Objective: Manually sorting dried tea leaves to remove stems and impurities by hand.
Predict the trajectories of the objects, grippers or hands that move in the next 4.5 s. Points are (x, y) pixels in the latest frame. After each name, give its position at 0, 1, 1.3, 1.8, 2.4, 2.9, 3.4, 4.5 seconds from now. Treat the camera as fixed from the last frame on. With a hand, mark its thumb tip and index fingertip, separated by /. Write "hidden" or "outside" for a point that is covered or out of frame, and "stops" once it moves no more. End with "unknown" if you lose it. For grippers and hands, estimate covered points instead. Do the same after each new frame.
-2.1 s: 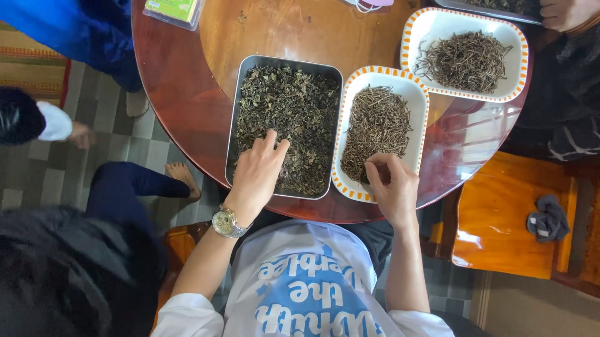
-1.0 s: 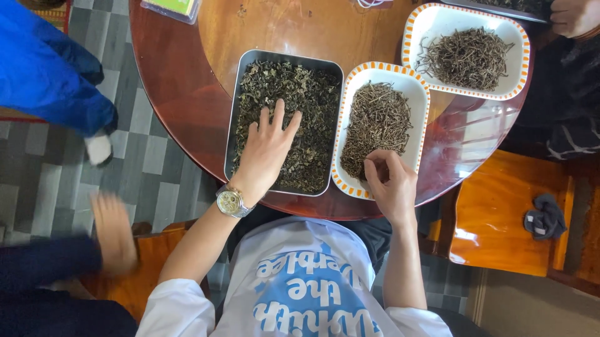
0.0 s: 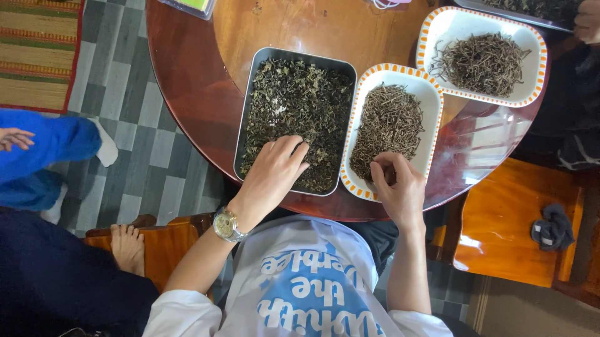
small tea stem: hidden hidden hidden (279, 99) (297, 117) (309, 136) (373, 159) hidden
left hand: (306, 165)/(307, 150) (296, 173)/(287, 162) (295, 173)/(288, 162) (294, 172)/(288, 164) (293, 173)/(289, 168) (294, 174)/(291, 169) (292, 173)/(290, 170) (294, 102)/(294, 95)
right hand: (375, 163)/(377, 161) (286, 91)/(288, 92) (289, 93)/(290, 95) (282, 98)/(286, 98) (302, 116)/(302, 114) (315, 142)/(312, 132) (378, 161)/(376, 157) (351, 218)/(354, 210)

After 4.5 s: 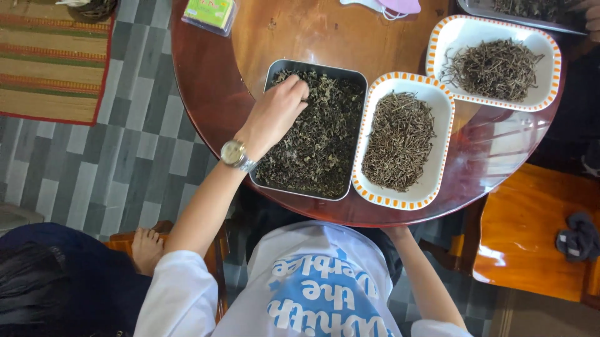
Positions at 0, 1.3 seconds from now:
left hand: (303, 107)/(303, 101) (326, 128)/(336, 123)
right hand: (362, 222)/(364, 214) (362, 239)/(370, 222)

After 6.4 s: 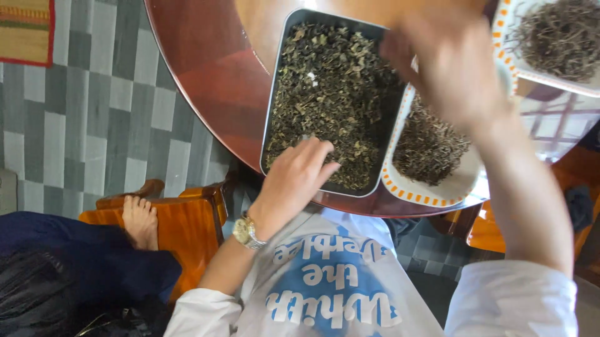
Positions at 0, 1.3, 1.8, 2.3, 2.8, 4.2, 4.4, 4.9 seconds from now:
dried tea leaf piece: hidden hidden (349, 110) (334, 109) hidden hidden hidden hidden
left hand: (335, 162)/(329, 149) (329, 105)/(327, 97) (349, 106)/(352, 111) (344, 117)/(353, 97) (332, 109)/(344, 96) (328, 111)/(319, 117) (324, 103)/(316, 110) (337, 99)/(331, 99)
right hand: (390, 69)/(404, 72) (416, 164)/(414, 166) (418, 163)/(416, 167) (418, 163)/(418, 168) (416, 163)/(415, 168) stops

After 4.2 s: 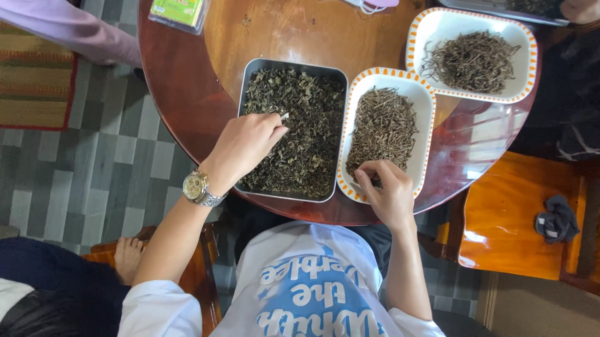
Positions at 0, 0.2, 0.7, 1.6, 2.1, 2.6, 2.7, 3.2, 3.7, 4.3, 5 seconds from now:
dried tea leaf with stem: hidden hidden hidden hidden hidden hidden hidden hidden (274, 153) (285, 182) (284, 181)
left hand: (280, 129)/(275, 135) (278, 124)/(273, 130) (292, 122)/(287, 123) (297, 124)/(299, 117) (296, 126)/(301, 123) (300, 124)/(301, 121) (299, 124)/(300, 121) (298, 123)/(294, 123) (270, 154)/(265, 161) (278, 183)/(276, 185) (279, 185)/(278, 186)
right hand: (358, 168)/(360, 171) (358, 167)/(360, 171) (358, 167)/(360, 171) (356, 166)/(358, 170) (355, 167)/(359, 171) (355, 167)/(357, 170) (355, 167)/(358, 170) (355, 167)/(357, 170) (356, 170)/(360, 169) (291, 184)/(289, 180) (288, 182)/(289, 183)

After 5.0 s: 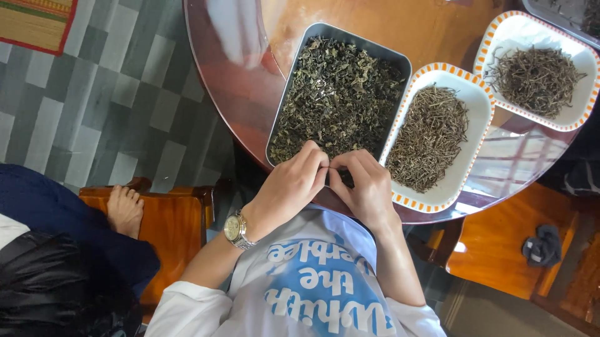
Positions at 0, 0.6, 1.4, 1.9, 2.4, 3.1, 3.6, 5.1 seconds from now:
dried tea leaf with stem: (329, 165) (331, 166) (344, 173) (343, 176) (384, 168) hidden hidden hidden
left hand: (324, 168)/(324, 170) (321, 168)/(322, 173) (343, 175)/(340, 172) (343, 179)/(339, 177) (338, 170)/(332, 151) (348, 185)/(331, 149) (358, 194)/(345, 164) (350, 192)/(347, 165)
right hand: (332, 166)/(333, 168) (336, 167)/(336, 167) (346, 174)/(345, 172) (345, 179)/(344, 175) (385, 170)/(385, 167) (407, 162)/(412, 161) (319, 132)/(322, 127) (365, 159)/(367, 156)

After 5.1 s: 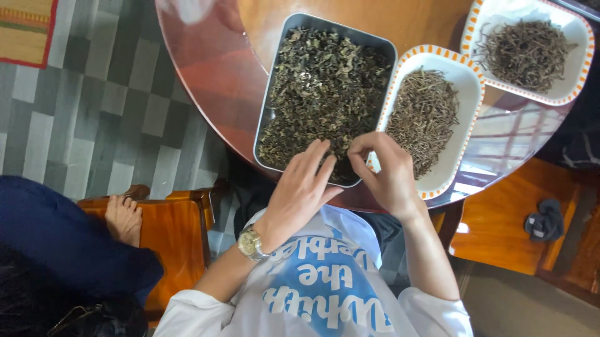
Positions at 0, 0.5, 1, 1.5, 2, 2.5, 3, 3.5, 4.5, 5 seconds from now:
small tea stem: (349, 153) (413, 152) hidden hidden hidden hidden hidden hidden hidden hidden
small tea stem: hidden hidden hidden hidden (310, 145) (392, 150) hidden hidden hidden hidden
left hand: (340, 186)/(334, 160) (326, 163)/(318, 136) (315, 138)/(319, 126) (310, 136)/(309, 136) (309, 149)/(303, 152) (314, 147)/(305, 138) (333, 148)/(346, 117) (333, 103)/(344, 84) (355, 126)/(359, 118) (317, 137)/(330, 125)
right hand: (350, 152)/(353, 149) (416, 151)/(419, 149) (414, 150)/(414, 150) (401, 149)/(402, 149) (309, 147)/(313, 146) (391, 150)/(394, 149) (424, 146)/(425, 146) (424, 146)/(422, 148) (422, 145)/(422, 146) (419, 146)/(419, 147)

